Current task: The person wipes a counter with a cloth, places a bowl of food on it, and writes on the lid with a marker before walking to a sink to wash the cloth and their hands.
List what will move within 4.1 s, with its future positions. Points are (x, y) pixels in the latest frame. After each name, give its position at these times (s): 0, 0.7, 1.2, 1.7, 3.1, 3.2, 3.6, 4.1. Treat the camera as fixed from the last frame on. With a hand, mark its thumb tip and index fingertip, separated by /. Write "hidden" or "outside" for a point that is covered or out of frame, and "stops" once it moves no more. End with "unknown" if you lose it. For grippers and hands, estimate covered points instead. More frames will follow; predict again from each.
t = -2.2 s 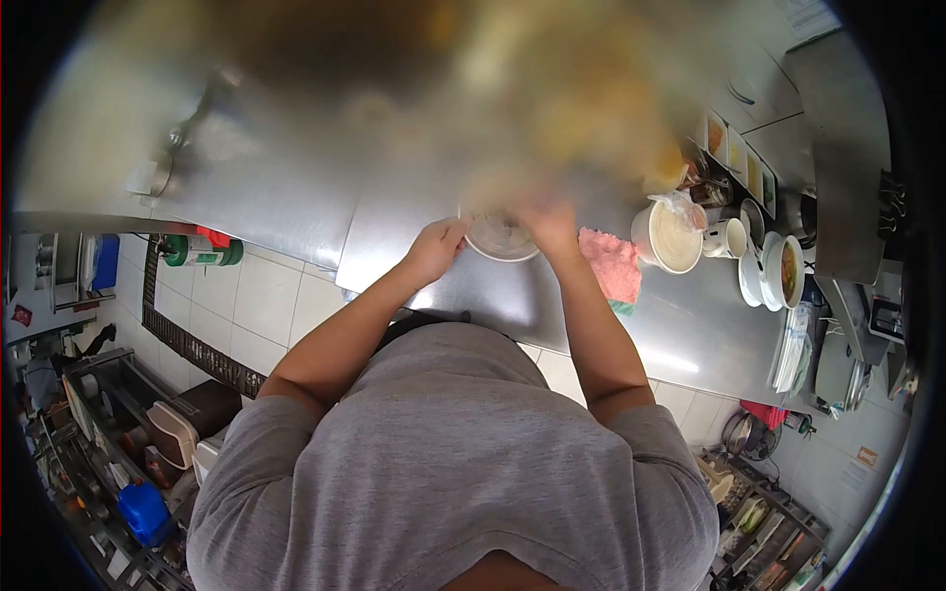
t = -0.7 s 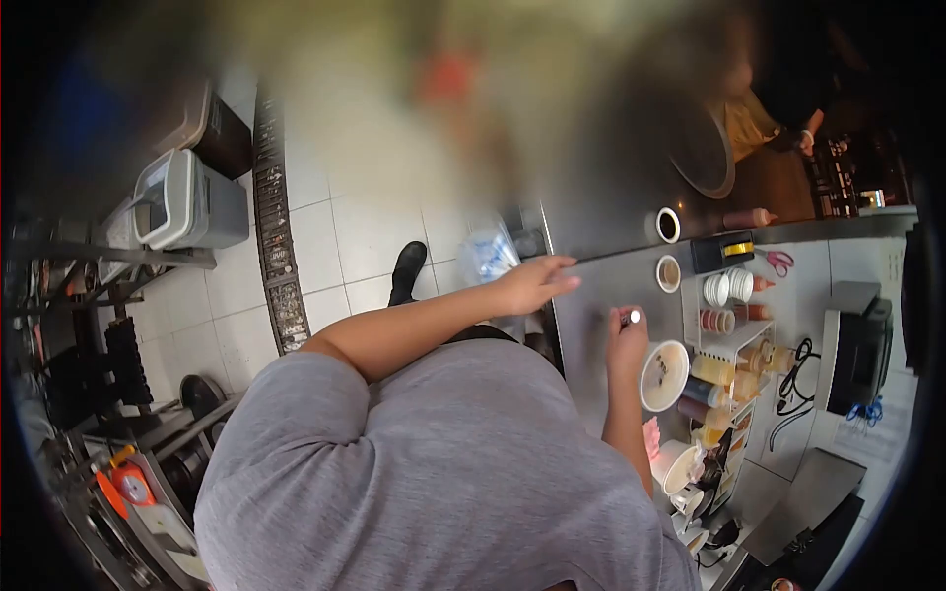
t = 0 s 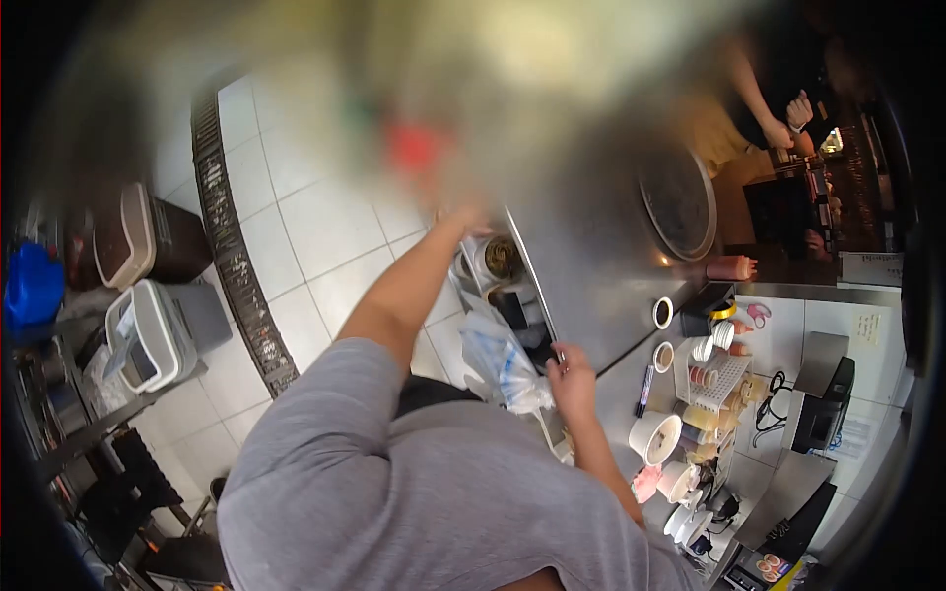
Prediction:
white marker: hidden hidden (585, 203) (699, 218) hidden hidden hidden hidden
left hand: (490, 190)/(471, 187) (466, 239)/(467, 229) (477, 228)/(480, 216) (499, 193)/(498, 195) (468, 373)/(461, 370) (472, 379)/(465, 372) (501, 382)/(499, 375) (500, 414)/(491, 409)
right hand: (553, 363)/(558, 347) (477, 254)/(477, 249) (587, 222)/(597, 208) (610, 279)/(614, 256) (668, 494)/(682, 496) (651, 496)/(663, 496) (644, 488)/(644, 487) (653, 474)/(666, 475)

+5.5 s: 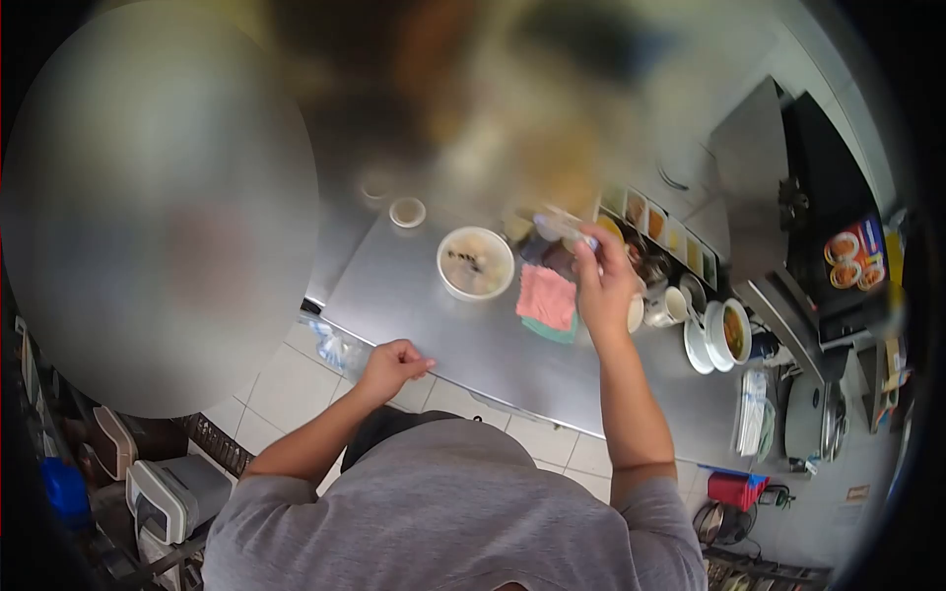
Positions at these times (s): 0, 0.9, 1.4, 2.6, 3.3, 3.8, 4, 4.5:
crumpled green cloth: hidden hidden hidden hidden (763, 423) (733, 413) (723, 400) (723, 400)
pack of clear plastic bags with blue print: (752, 412) (752, 412) (752, 412) (752, 412) (754, 424) (779, 464) (764, 502) (604, 589)
left hand: (427, 352)/(421, 370) (263, 241)/(266, 252) (432, 288)/(436, 288) (752, 427)/(746, 421) (759, 412)/(750, 405) (778, 481)/(777, 472) (761, 524)/(762, 518) outside
right hand: (581, 244)/(585, 231) (402, 127)/(411, 109) (529, 408)/(536, 399) (725, 506)/(719, 505) (778, 436)/(779, 432) (744, 428)/(751, 410) (743, 446)/(752, 418) (630, 578)/(613, 574)

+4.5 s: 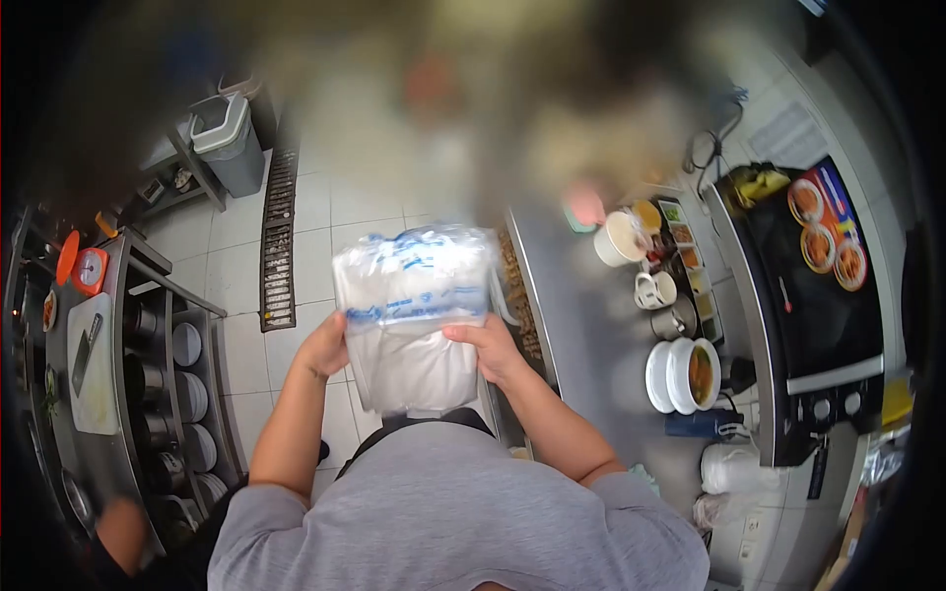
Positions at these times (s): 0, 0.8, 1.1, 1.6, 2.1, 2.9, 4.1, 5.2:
pack of clear plastic bags with blue print: (415, 318) (354, 310) (351, 309) (381, 260) (457, 233) hidden hidden hidden
left hand: (350, 318)/(378, 293) (352, 300)/(345, 303) (349, 298)/(343, 301) (381, 252)/(379, 253) (457, 221)/(456, 219) (456, 215)/(455, 207) (434, 209)/(444, 207) (283, 226)/(279, 227)
right hand: (449, 332)/(442, 316) (467, 258)/(472, 255) (465, 263)/(465, 261) (410, 243)/(414, 244) (463, 244)/(476, 242) (456, 229)/(475, 226) (439, 241)/(441, 230) (508, 174)/(530, 157)

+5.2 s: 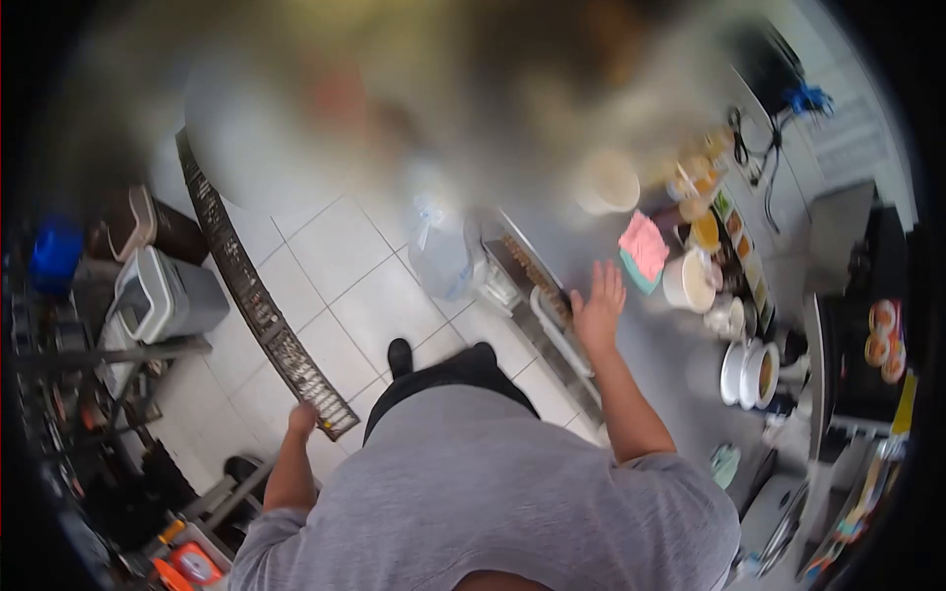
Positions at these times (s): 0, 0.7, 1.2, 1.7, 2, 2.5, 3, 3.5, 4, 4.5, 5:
crumpled green cloth: (724, 464) (724, 464) (724, 464) (724, 464) (718, 462) (656, 360) (523, 188) (500, 155) (511, 171) stops
left hand: (317, 410)/(312, 408) (304, 345)/(307, 338) (318, 349)/(321, 347) (436, 307)/(433, 308) (600, 146)/(569, 138) (614, 184)/(607, 181) (400, 283)/(400, 275) (249, 331)/(278, 336) (235, 309)/(266, 311) (246, 277)/(274, 288) (391, 214)/(395, 235)
right hand: (578, 295)/(600, 263) (574, 339)/(589, 301) (580, 319)/(594, 293) (684, 365)/(685, 346) (741, 452)/(741, 458) (641, 392)/(655, 366) (512, 215)/(509, 186) (442, 188)/(435, 162) (426, 154)/(416, 134) (460, 112)/(460, 88) (511, 236)/(520, 209)

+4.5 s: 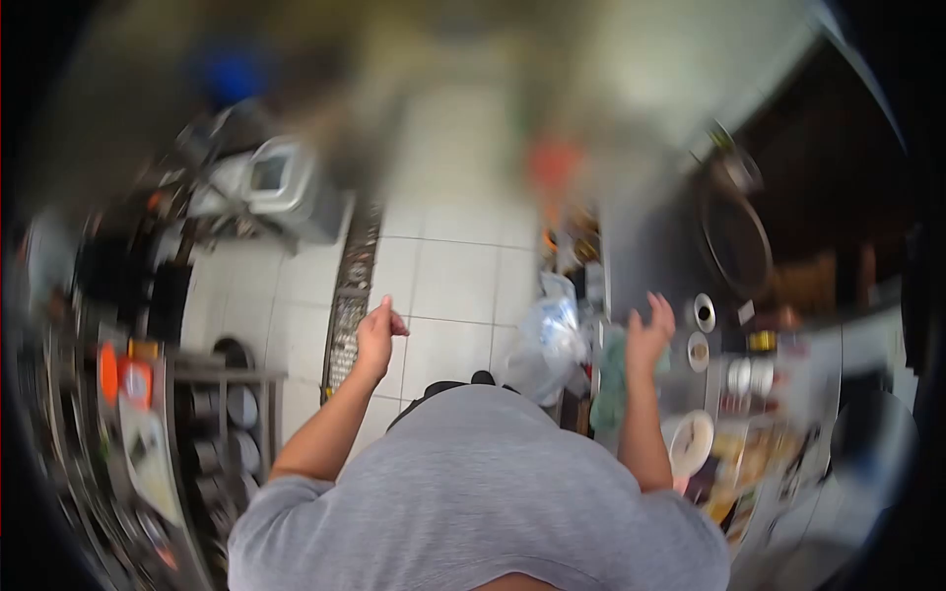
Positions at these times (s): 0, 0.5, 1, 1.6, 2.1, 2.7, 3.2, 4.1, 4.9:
crumpled green cloth: (613, 377) (613, 377) (613, 377) (613, 377) (613, 377) (631, 376) (636, 377) (643, 378) (643, 392)
white square dish of orange food: (164, 367) (164, 367) outside (604, 579) stops
left hand: (385, 299)/(399, 325) (529, 359)/(517, 374) (586, 421)/(569, 432) (649, 537)/(637, 538) (664, 511)/(653, 511) (638, 409)/(654, 382) (633, 421)/(647, 397) (642, 413)/(651, 394) (643, 409)/(651, 391)
right hand: (636, 316)/(651, 297) (589, 437)/(611, 424) (581, 577)/(584, 578) outside outside outside outside outside outside

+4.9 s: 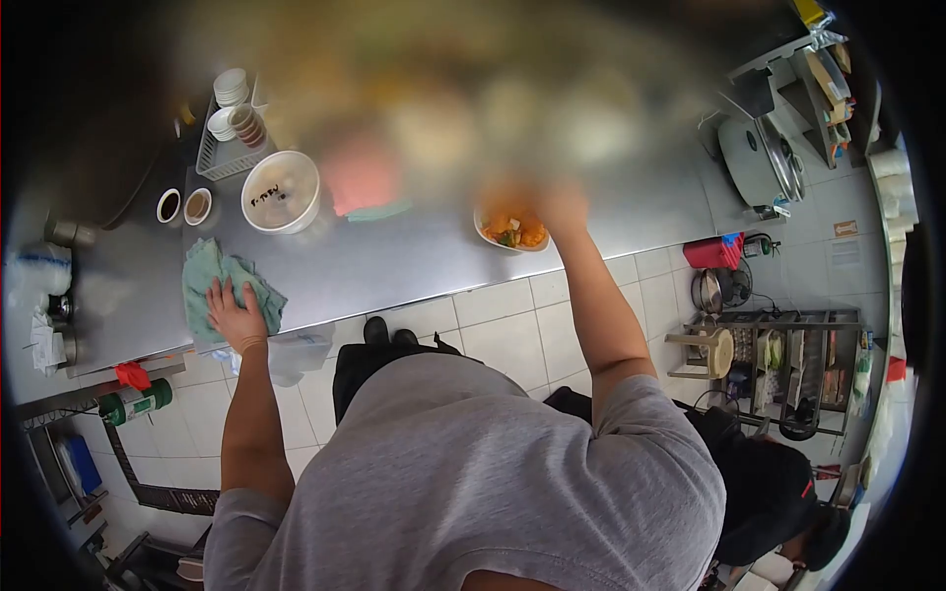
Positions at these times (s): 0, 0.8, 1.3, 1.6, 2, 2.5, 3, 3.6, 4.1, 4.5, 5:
crumpled green cloth: (229, 293) (227, 292) (324, 288) (533, 294) (597, 200) (576, 185) (576, 185) (576, 185) (559, 194) (530, 185) (544, 193)
white square dish of orange food: (511, 216) (511, 216) (511, 216) (511, 216) (491, 226) (470, 245) (468, 246) (469, 245) (454, 247) stops
left hand: (245, 286)/(228, 279) (244, 285)/(226, 278) (321, 277)/(319, 277) (441, 220)/(434, 209) (458, 232)/(456, 224) (433, 241)/(434, 231) (433, 243)/(433, 236) (434, 245)/(432, 235) (427, 271)/(418, 262) (433, 279)/(427, 275) (406, 215)/(407, 214)
right hand: (540, 187)/(546, 188) (562, 90)/(566, 88) (364, 259)/(356, 259) (536, 278)/(530, 273) (580, 189)/(586, 178) (480, 194)/(480, 185) (508, 211)/(505, 195) (527, 210)/(518, 209) (553, 192)/(551, 181) (513, 181)/(513, 165) (497, 181)/(494, 172)

